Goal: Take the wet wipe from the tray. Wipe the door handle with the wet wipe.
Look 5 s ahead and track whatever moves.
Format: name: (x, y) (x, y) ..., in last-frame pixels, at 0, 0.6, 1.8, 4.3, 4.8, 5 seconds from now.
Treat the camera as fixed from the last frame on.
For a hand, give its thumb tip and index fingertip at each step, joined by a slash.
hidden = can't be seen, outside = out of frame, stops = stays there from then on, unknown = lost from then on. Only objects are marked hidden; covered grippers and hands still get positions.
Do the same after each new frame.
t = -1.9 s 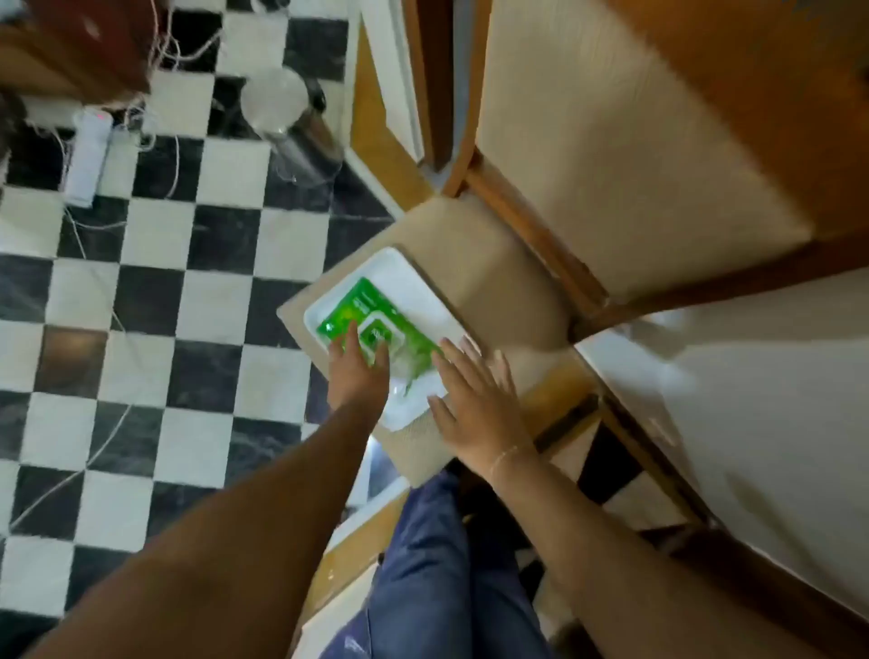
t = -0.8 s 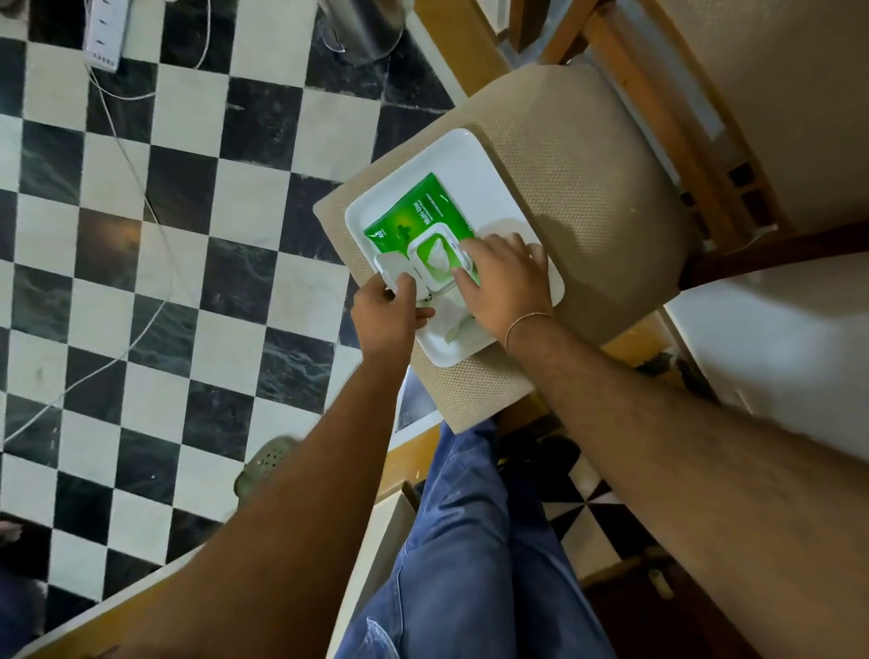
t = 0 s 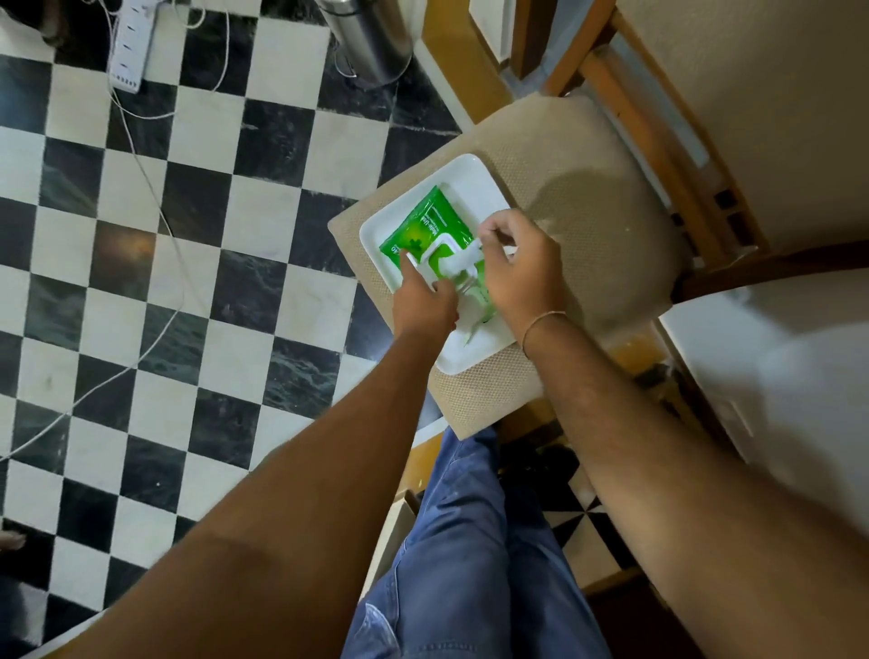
white wet wipe: (466, 257) (786, 155) hidden hidden hidden hidden
green wet wipe pack with flip lid: (441, 253) (495, 246) hidden hidden hidden hidden
left hand: (433, 285)/(396, 250) (715, 259)/(687, 126) unknown
right hand: (492, 234)/(486, 238) outside/(843, 146) unknown

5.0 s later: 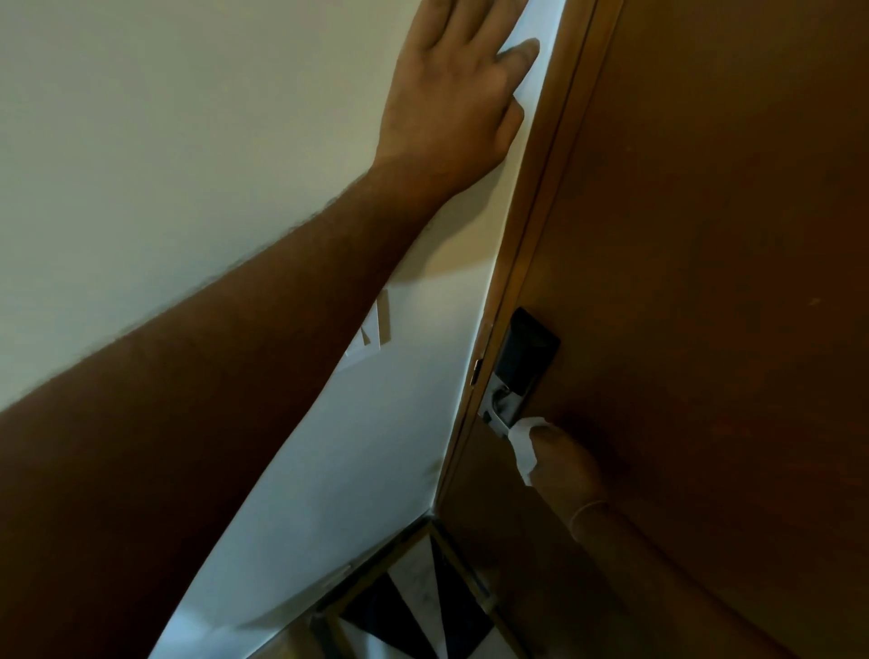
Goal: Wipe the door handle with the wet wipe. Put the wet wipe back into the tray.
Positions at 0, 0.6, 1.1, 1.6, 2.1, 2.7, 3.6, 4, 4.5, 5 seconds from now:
white wet wipe: (524, 446) (524, 445) (481, 406) (506, 443) (521, 456) (487, 406) (514, 250) (411, 210) outside outside
right hand: (541, 458)/(535, 447) (535, 454)/(531, 434) (489, 410)/(499, 391) (512, 447)/(514, 423) (530, 452)/(533, 454) (496, 389)/(505, 405) (529, 256)/(544, 201) (418, 221)/(413, 180) outside outside

